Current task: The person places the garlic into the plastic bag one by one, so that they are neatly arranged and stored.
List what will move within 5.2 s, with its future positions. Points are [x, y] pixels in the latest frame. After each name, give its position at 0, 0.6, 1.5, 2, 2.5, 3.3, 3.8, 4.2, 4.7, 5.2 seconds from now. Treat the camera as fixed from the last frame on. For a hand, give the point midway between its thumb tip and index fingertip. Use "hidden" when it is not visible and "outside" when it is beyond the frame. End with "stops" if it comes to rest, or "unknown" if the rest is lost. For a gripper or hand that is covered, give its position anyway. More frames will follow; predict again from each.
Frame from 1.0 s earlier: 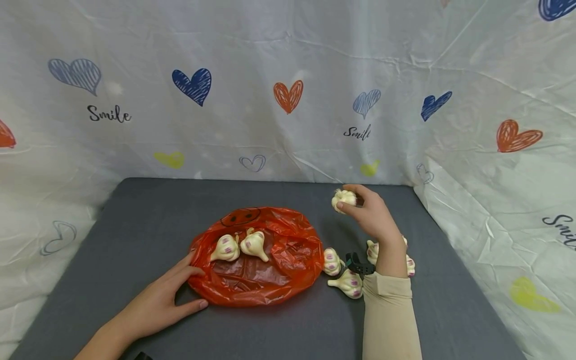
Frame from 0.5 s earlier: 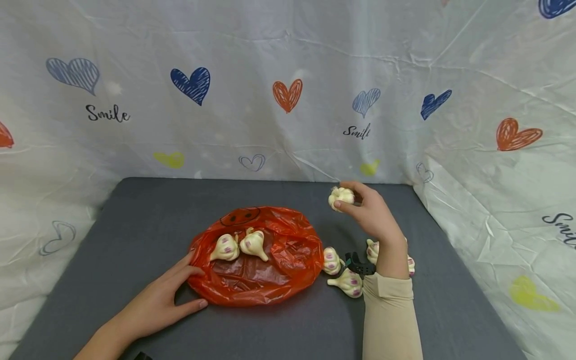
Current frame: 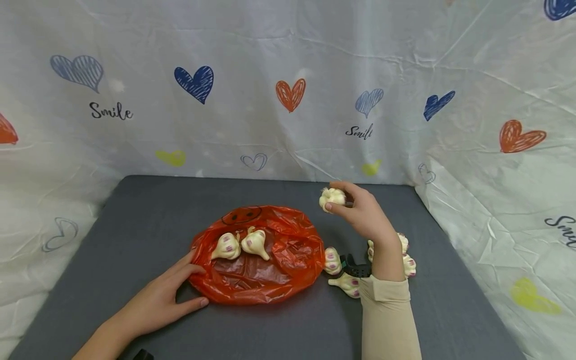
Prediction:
white garlic bulb: [332, 199] [315, 202] [296, 209] [288, 213] [280, 218] [276, 222] [273, 226] [271, 231] [267, 236] [262, 241]
right hand: [326, 195] [307, 199] [287, 206] [278, 212] [270, 216] [267, 220] [264, 224] [263, 229] [258, 234] [254, 240]

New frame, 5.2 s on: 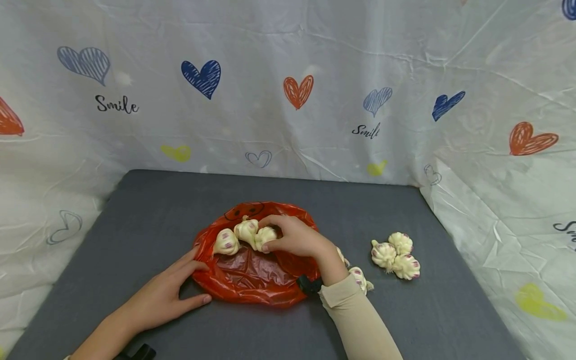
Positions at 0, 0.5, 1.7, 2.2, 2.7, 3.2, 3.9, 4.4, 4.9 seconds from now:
right hand: [257, 237] [257, 238] [276, 218] [297, 220] [313, 229] [323, 242] [323, 253] stops

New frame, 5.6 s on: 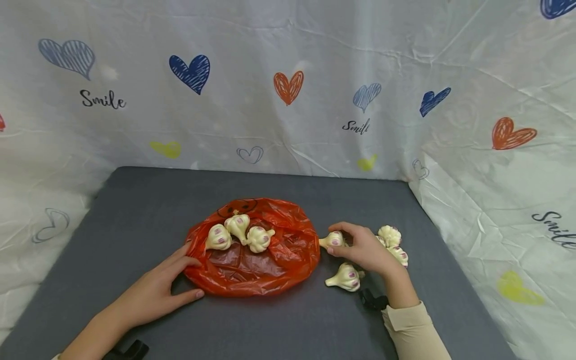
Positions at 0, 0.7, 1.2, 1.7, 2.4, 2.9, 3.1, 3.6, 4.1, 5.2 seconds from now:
white garlic bulb: [334, 241] [334, 232] [333, 227] [325, 224] [302, 224] [295, 228] [293, 229] [289, 232] [288, 233] [286, 237]
right hand: [326, 240] [326, 232] [325, 227] [316, 223] [293, 223] [286, 227] [284, 227] [280, 231] [279, 233] [277, 235]

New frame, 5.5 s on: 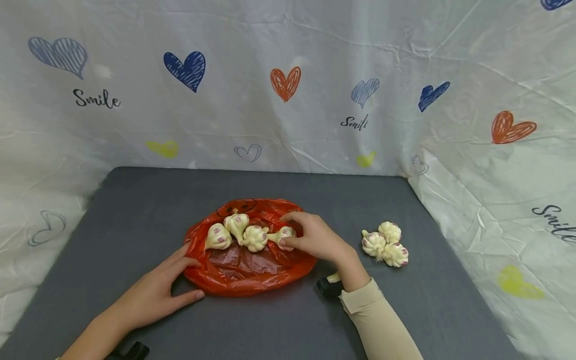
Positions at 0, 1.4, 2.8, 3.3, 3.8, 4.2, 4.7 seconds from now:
white garlic bulb: [335, 278] [335, 278] [335, 278] [335, 278] [335, 278] [355, 278] [353, 278]
right hand: [277, 232] [290, 228] [324, 247] [333, 254] [336, 264] [335, 269] [337, 270]

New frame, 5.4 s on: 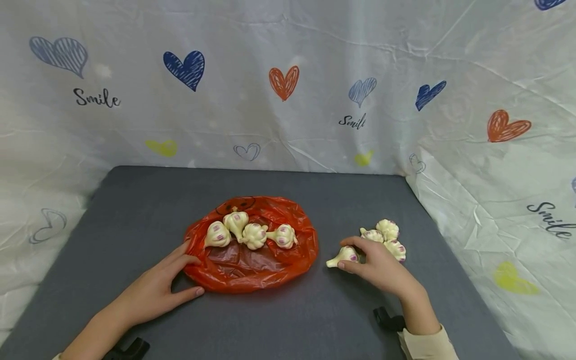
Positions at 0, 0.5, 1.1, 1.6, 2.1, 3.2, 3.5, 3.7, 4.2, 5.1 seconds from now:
white garlic bulb: [347, 258] [345, 247] [336, 237] [316, 233] [301, 230] [254, 234] [244, 238] [239, 239] [228, 246] [220, 258]
right hand: [336, 255] [335, 246] [325, 236] [305, 233] [289, 231] [241, 236] [232, 239] [225, 241] [215, 246] [206, 260]

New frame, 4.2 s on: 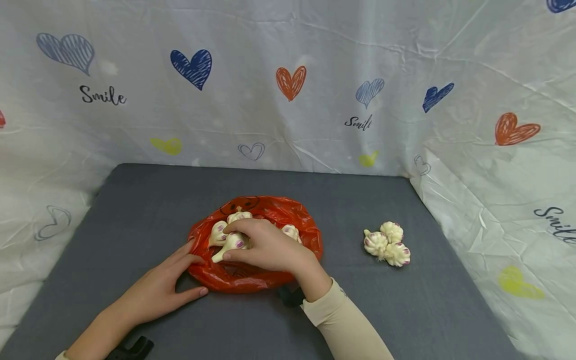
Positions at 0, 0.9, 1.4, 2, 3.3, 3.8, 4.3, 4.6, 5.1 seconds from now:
white garlic bulb: [233, 246] [224, 258] stops
right hand: [220, 246] [211, 260] [212, 265] [216, 260] [235, 236] [267, 211] [294, 197] [313, 191] [349, 185]

